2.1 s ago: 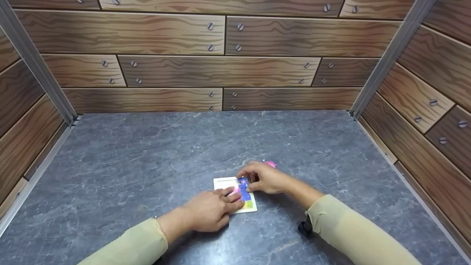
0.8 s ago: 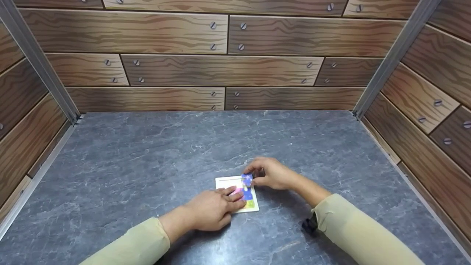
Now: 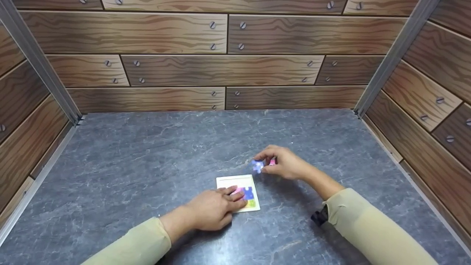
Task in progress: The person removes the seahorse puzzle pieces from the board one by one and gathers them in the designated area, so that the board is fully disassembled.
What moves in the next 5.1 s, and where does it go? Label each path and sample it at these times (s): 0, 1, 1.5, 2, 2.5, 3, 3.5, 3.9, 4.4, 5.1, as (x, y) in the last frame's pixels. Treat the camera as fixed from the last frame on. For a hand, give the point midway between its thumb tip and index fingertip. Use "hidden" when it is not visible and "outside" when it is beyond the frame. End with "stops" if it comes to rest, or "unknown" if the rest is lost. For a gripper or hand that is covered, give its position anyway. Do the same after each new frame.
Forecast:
blue dotted corner puzzle piece: (258, 166) (271, 158) (280, 157) (286, 158) (288, 162) stops
right hand: (264, 168) (278, 160) (287, 159) (293, 160) (294, 163) (294, 165) (294, 166) (294, 166) (295, 166) (295, 162)

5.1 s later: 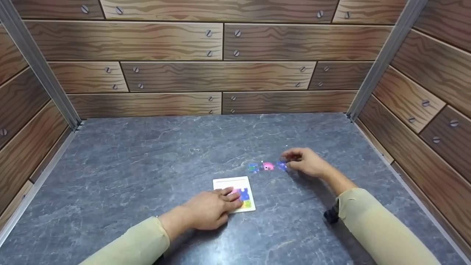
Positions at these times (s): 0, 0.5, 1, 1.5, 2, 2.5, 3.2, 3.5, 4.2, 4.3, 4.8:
left hand: (243, 209) (241, 210) (230, 211) stops
right hand: (290, 164) (285, 164) (267, 171) (246, 180) (234, 192) stops

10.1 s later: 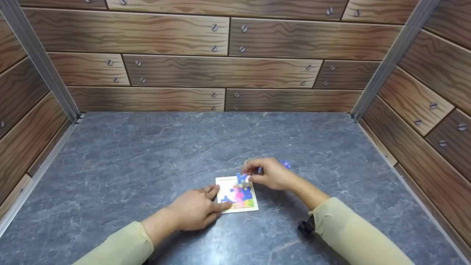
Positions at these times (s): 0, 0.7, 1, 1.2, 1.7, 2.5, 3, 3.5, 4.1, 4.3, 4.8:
blue and white puzzle piece: (244, 179) (258, 175) (261, 176) (263, 176) (262, 181) (261, 181) (261, 182) (261, 182) (261, 182) (261, 182) hidden
right hand: (253, 179) (267, 177) (271, 178) (272, 179) (271, 183) (270, 183) (270, 183) (269, 183) (270, 179) (266, 178) (248, 185)

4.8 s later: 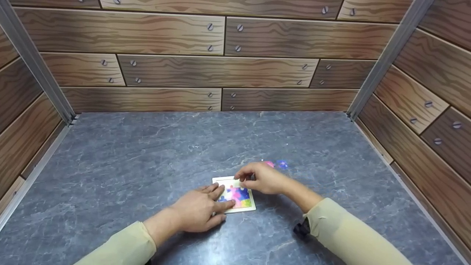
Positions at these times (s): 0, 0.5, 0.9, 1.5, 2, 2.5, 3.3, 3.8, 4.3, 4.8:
right hand: (245, 185) (240, 192) stops

